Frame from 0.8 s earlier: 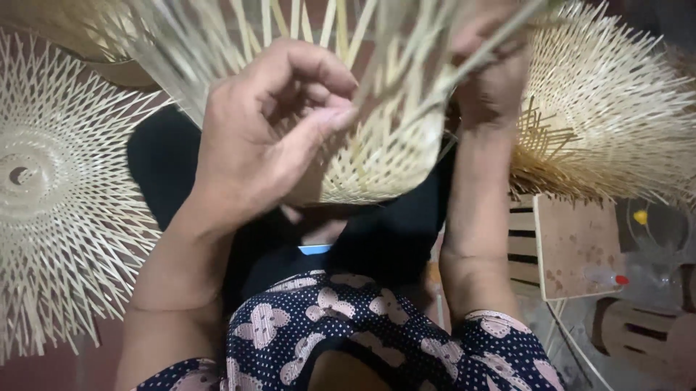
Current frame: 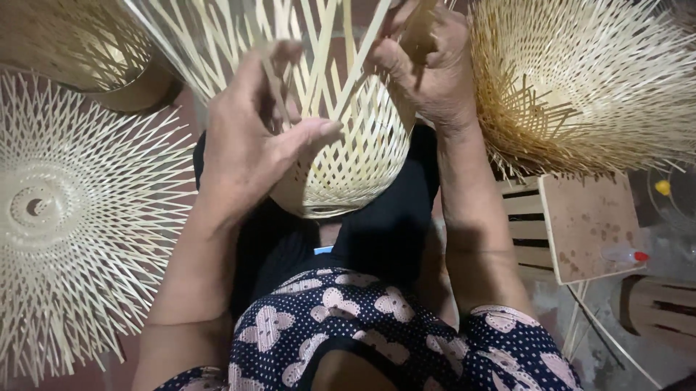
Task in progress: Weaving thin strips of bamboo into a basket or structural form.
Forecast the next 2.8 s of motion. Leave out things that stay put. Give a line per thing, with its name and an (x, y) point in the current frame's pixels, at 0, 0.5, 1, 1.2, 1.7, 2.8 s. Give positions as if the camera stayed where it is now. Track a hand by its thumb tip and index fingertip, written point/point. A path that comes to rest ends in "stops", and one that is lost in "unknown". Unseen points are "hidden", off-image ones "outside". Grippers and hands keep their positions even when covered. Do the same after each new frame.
left hand: (333, 116)/(288, 56) (346, 127)/(333, 120) (344, 144)/(347, 127) (350, 134)/(333, 121) (343, 136)/(335, 135) (328, 124)/(318, 121)
right hand: (377, 54)/(385, 47) (370, 63)/(379, 69) (345, 99)/(361, 62) (366, 111)/(372, 94) (359, 78)/(371, 52) (347, 64)/(353, 52)

